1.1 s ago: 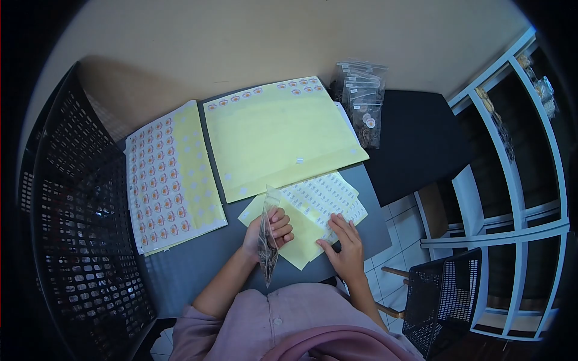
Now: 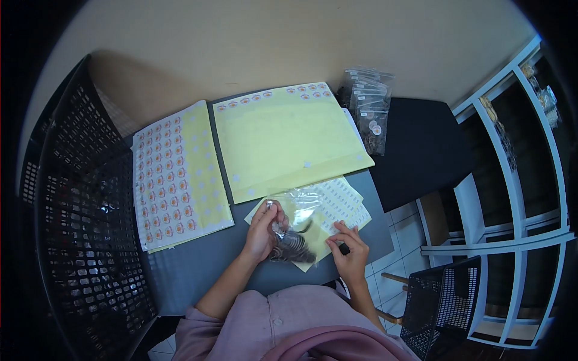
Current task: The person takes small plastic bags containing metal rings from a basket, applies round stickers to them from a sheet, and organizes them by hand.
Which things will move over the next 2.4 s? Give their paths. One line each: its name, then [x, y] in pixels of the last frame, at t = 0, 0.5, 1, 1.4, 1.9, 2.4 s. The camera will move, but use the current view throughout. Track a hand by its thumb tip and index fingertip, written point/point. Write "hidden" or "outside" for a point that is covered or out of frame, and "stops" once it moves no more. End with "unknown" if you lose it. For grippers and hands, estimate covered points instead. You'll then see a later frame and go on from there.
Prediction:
clear plastic bag of metal rings: [293, 231] [285, 224] [274, 222] stops
small white sticker: hidden [284, 203] [262, 198] stops
left hand: [272, 204]/[280, 211] [268, 205]/[278, 193] [261, 205]/[271, 195] stops
right hand: [331, 242]/[334, 238] [290, 207]/[293, 203] [268, 199]/[271, 198] [269, 202]/[271, 199] [269, 203]/[272, 199] [270, 201]/[278, 200]

